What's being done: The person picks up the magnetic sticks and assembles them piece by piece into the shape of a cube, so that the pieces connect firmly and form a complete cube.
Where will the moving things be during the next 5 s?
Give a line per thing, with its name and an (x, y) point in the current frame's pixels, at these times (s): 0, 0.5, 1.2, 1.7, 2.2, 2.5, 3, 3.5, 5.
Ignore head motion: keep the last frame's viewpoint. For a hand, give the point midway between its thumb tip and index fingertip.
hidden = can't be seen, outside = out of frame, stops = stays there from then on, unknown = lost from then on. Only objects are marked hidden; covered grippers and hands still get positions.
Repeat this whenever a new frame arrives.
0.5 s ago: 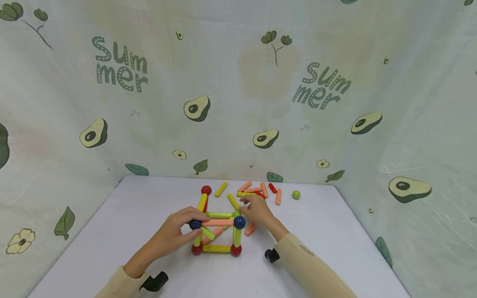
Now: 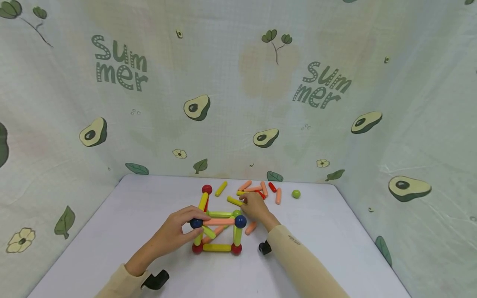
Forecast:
long yellow magnetic stick: (236, 201) (252, 207) (239, 248) (227, 247) (228, 249) (235, 246) (239, 248) (232, 247) (223, 240)
right hand: (241, 206) (257, 212) (244, 257) (230, 255) (230, 256) (234, 256) (237, 253) (229, 252) (222, 246)

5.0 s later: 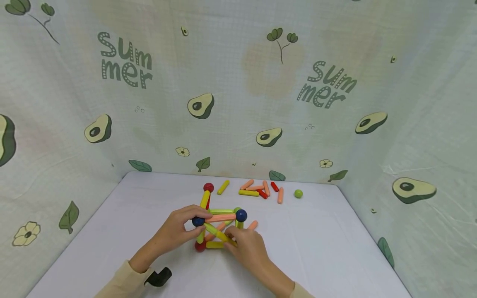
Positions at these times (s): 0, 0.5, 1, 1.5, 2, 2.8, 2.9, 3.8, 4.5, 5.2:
short light green magnetic stick: (211, 228) (212, 228) (207, 226) (196, 220) hidden hidden hidden hidden hidden hidden
long yellow magnetic stick: (225, 238) (227, 236) (222, 238) (208, 239) (204, 243) hidden hidden hidden hidden hidden
long peach magnetic stick: (281, 195) (281, 195) (281, 195) (281, 195) (281, 195) (281, 195) (281, 195) (280, 197) (277, 205) (233, 220)
left hand: (209, 226) (209, 226) (206, 222) (200, 218) (217, 234) (196, 228) stops
right hand: (224, 244) (231, 241) (236, 245) (218, 251) (226, 242) (230, 254) (231, 252) (280, 202) (275, 207) (230, 225)

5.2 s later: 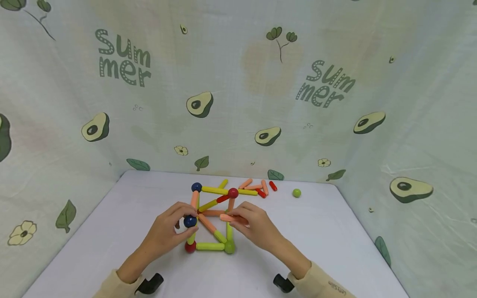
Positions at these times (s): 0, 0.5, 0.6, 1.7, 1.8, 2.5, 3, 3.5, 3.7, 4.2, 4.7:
long peach magnetic stick: (233, 219) (209, 221) (208, 221) (214, 219) stops
green magnetic ball: (297, 193) (297, 193) (297, 193) (297, 193) (297, 193) (297, 192) (298, 198) (264, 209) (252, 215) (236, 221) (233, 221)
left hand: (196, 226) (196, 226) (196, 226) (204, 227) (204, 227) (205, 227) (205, 226) (204, 227) (203, 227) (203, 227) (219, 227)
right hand: (229, 224) (205, 226) (205, 225) (243, 220) (259, 215) (299, 195) (299, 200) (264, 212) (251, 219) (234, 225) (232, 225)

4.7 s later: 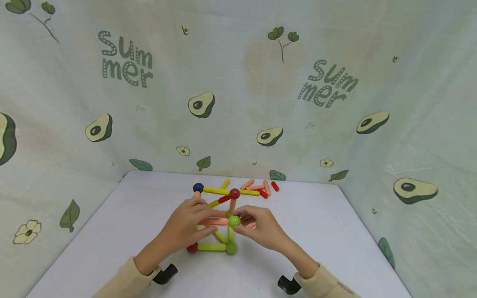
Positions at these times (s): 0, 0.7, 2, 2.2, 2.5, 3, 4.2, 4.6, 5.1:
long yellow magnetic stick: (250, 193) (250, 193) (251, 206) (252, 204) (249, 217) (238, 235) (237, 228) stops
left hand: (221, 227) (231, 225) (230, 225) (230, 225) (230, 225) (231, 225) (207, 224) stops
right hand: (233, 225) (249, 208) (253, 208) (252, 207) (249, 223) (236, 241) (237, 234) (251, 229) (252, 235)

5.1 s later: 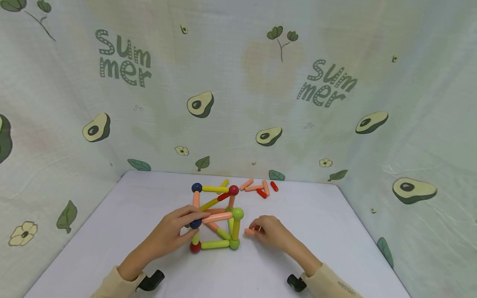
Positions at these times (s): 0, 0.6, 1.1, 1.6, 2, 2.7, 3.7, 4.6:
short peach magnetic stick: (251, 232) (214, 236) (206, 230) stops
long peach magnetic stick: (266, 188) (266, 188) (266, 188) (266, 188) (266, 188) (266, 187) (271, 202) (229, 242)
right hand: (251, 236) (213, 239) (206, 234) (208, 234) (249, 222) (269, 188) (274, 205) (228, 249)

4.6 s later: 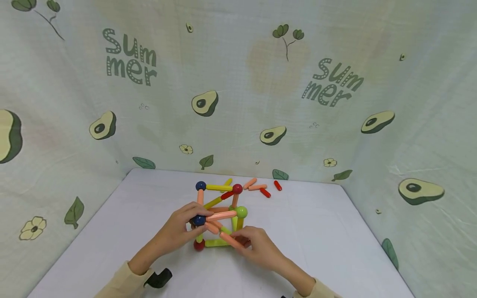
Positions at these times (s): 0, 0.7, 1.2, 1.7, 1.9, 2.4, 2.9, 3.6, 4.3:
long peach magnetic stick: (233, 241) (234, 242) (238, 242) (240, 243) (238, 243) (230, 239) (225, 236) (224, 233) (229, 234)
right hand: (231, 247) (231, 246) (236, 250) (234, 247) (232, 248) (226, 243) (222, 240) (221, 237) (243, 218)

